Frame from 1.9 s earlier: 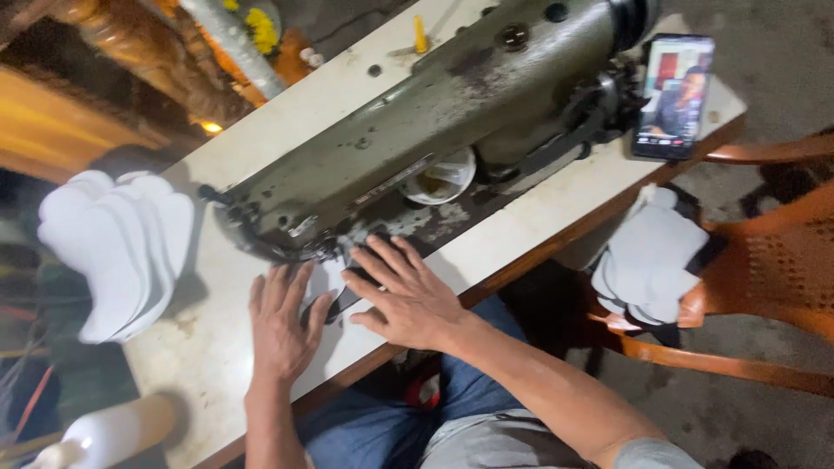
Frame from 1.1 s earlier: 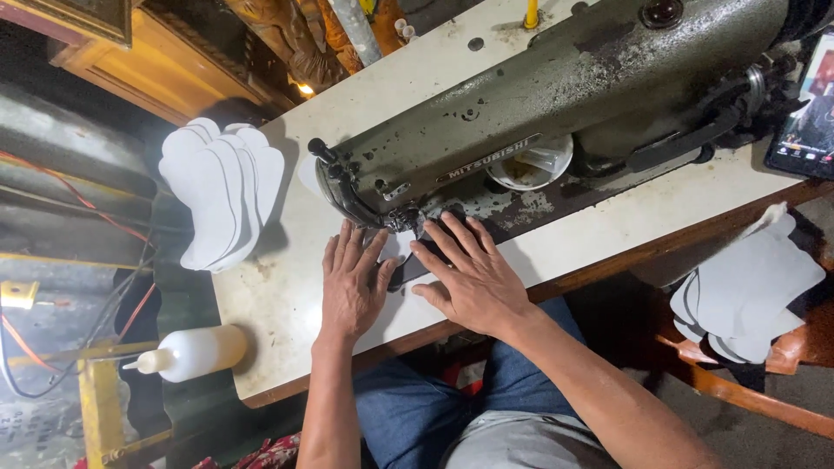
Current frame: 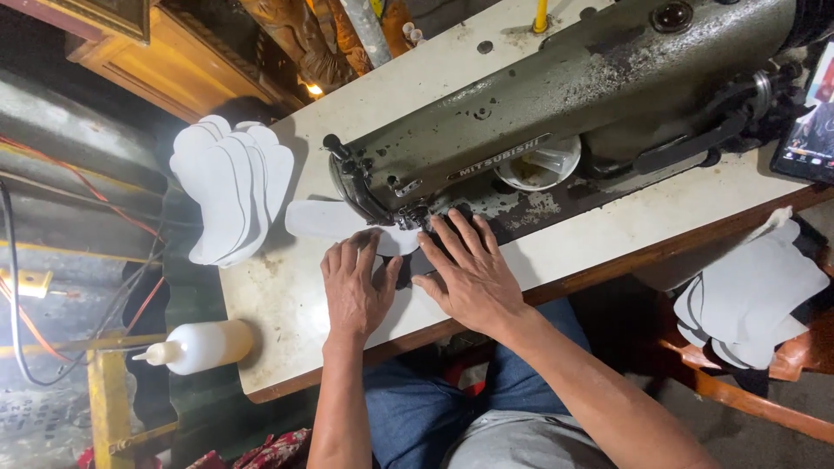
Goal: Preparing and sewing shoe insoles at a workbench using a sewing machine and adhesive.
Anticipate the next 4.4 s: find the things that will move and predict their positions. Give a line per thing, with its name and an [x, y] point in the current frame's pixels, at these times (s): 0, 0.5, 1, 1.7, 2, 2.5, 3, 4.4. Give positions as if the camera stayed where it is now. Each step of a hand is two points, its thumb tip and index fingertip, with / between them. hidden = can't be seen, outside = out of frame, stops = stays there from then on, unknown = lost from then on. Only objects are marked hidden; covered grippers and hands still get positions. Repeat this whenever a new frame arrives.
white insole with stitched edge: [349, 225] [348, 243] [375, 267] [398, 282] [398, 282] [405, 278] [409, 270] [414, 256]
left hand: [400, 259]/[380, 237] [400, 263]/[379, 241] [403, 287]/[387, 259] [430, 352]/[403, 314] [433, 359]/[414, 322] [438, 352]/[430, 324] [445, 340]/[436, 319] [442, 317]/[418, 277]
right hand: [415, 280]/[420, 238] [415, 280]/[420, 238] [416, 282]/[422, 238] [421, 279]/[424, 233] [424, 275]/[424, 236] [429, 270]/[423, 242] [434, 269]/[425, 244] [440, 266]/[430, 245]

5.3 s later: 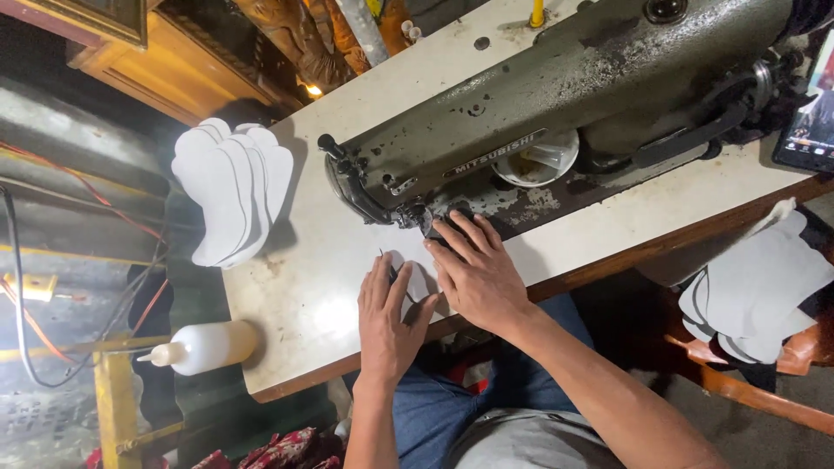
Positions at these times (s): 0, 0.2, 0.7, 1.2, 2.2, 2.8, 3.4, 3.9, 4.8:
white insole with stitched edge: [407, 250] [406, 247] [405, 243] [404, 241] [403, 239] [400, 237] [400, 235] [398, 236] [347, 248]
left hand: [437, 298]/[411, 264] [438, 292]/[409, 261] [431, 286]/[403, 253] [425, 277]/[399, 244] [413, 262]/[391, 231] [408, 254]/[387, 219] [405, 251]/[388, 219] [405, 253]/[386, 221] [414, 277]/[385, 248]
right hand: [435, 265]/[426, 244] [434, 262]/[425, 243] [432, 261]/[425, 243] [431, 262]/[424, 246] [429, 263]/[422, 245] [423, 267]/[418, 240] [418, 271]/[417, 238] [415, 272]/[415, 238] [434, 285]/[434, 256]

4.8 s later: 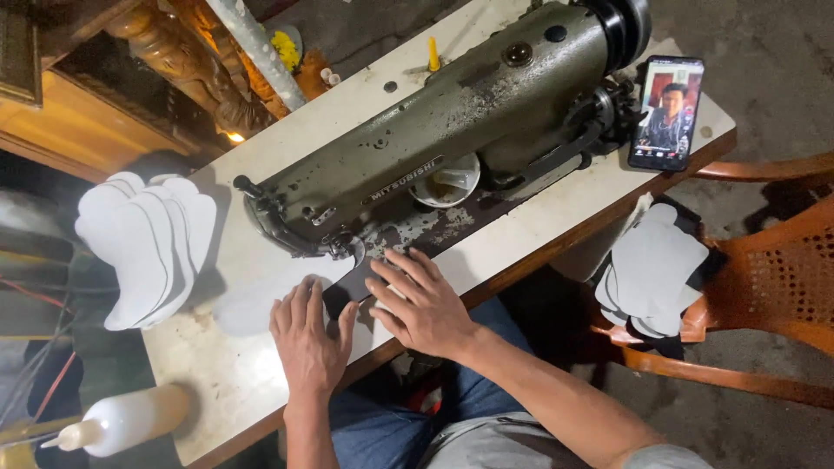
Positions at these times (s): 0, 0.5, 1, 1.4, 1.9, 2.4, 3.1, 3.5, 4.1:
white insole with stitched edge: [280, 287] [298, 306] [310, 310] [325, 315] [337, 310] [343, 304] [347, 298] [350, 292] [347, 285]
left hand: [352, 306]/[321, 281] [355, 316]/[322, 293] [358, 353]/[320, 327] [363, 368]/[331, 341] [357, 384]/[347, 344] [365, 371]/[359, 344] [379, 362]/[359, 335] [380, 355]/[356, 322] [375, 346]/[352, 316]
right hand: [372, 310]/[368, 282] [580, 237]/[572, 224] [692, 127]/[677, 116] [692, 98]/[693, 66] [564, 213]/[547, 193] [386, 290]/[370, 274] [378, 290]/[362, 271] stops

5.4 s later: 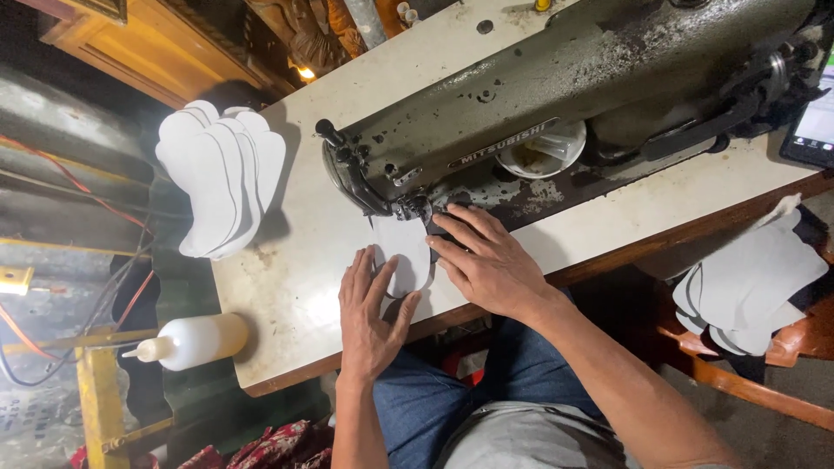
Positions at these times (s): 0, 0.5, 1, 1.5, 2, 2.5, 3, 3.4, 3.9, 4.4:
white insole with stitched edge: [400, 242] [399, 240] [404, 239] [403, 238] [401, 235] [398, 234] [396, 232] [399, 233] [400, 231] [382, 227]
left hand: [417, 295]/[396, 259] [419, 287]/[393, 251] [414, 284]/[395, 250] [415, 277]/[393, 244] [408, 272]/[393, 245] [408, 263]/[390, 237] [405, 254]/[385, 227] [402, 250]/[389, 221] [407, 249]/[388, 219] [410, 251]/[382, 228]
right hand: [441, 261]/[430, 240] [438, 264]/[429, 245] [442, 266]/[430, 240] [445, 266]/[431, 242] [445, 266]/[430, 240] [436, 268]/[426, 243] [417, 264]/[415, 232] [416, 267]/[417, 231] stops

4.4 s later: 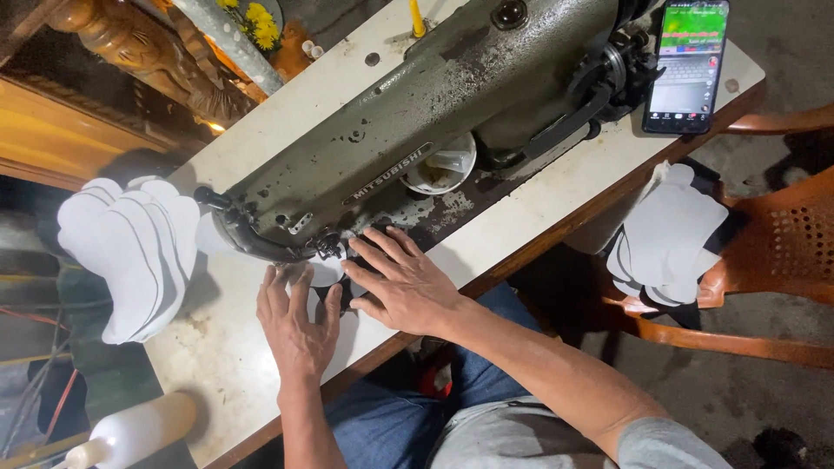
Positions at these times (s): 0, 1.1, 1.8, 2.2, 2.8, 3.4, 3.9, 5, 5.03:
white insole with stitched edge: [306, 268] [284, 301] [309, 310] [336, 311] [348, 300] [349, 298] [346, 297] [350, 286] [349, 290]
plain white insole: hidden hidden hidden hidden hidden [631, 255] [651, 262] [467, 376] [467, 377]
left hand: [341, 285]/[309, 269] [342, 300]/[320, 281] [338, 352]/[310, 327] [389, 380]/[362, 353] [391, 370]/[362, 341] [394, 364]/[367, 333] [387, 358]/[360, 327] [377, 349]/[358, 319] [378, 349]/[358, 320]
right hand: [349, 304]/[342, 265] [348, 303]/[344, 262] [350, 302]/[342, 260] [368, 313]/[364, 286] [576, 267]/[588, 248] [626, 285]/[632, 277] [671, 262]/[669, 252] [474, 462]/[475, 453] [474, 460]/[470, 448]

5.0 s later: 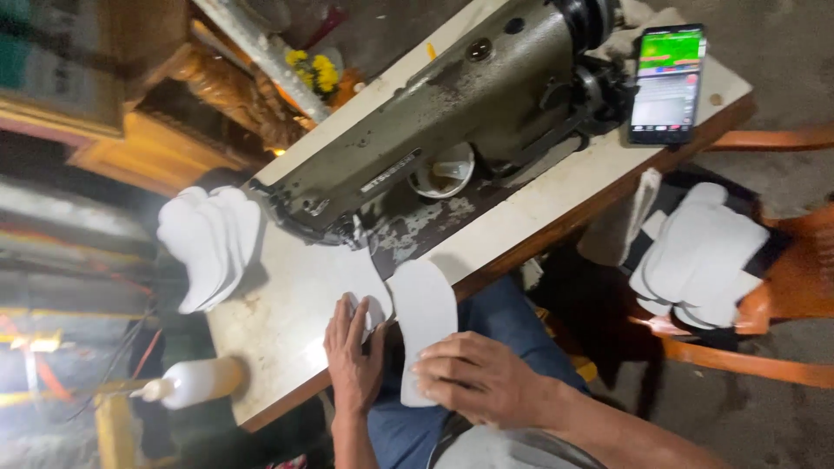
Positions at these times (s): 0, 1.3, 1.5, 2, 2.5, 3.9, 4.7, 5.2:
white insole with stitched edge: [360, 276] [340, 263] [325, 259] [316, 255] [314, 245] [319, 219] [324, 196] [323, 194]
plain white insole: [426, 328] [394, 308] [387, 309] [401, 334] [375, 345] [373, 316] [372, 315] [365, 310]
left hand: [381, 329]/[365, 301] [361, 309]/[350, 289] [352, 306]/[342, 287] [338, 305]/[332, 285] [338, 301]/[330, 287] [338, 294]/[344, 266] [343, 269]/[334, 271] [338, 270]/[338, 265]
right hand: [425, 394]/[421, 383] [414, 321]/[398, 306] [402, 328]/[393, 310] [408, 314]/[393, 305] [381, 321]/[364, 316] [378, 290]/[367, 289] [375, 287]/[363, 284] [369, 281]/[356, 280]

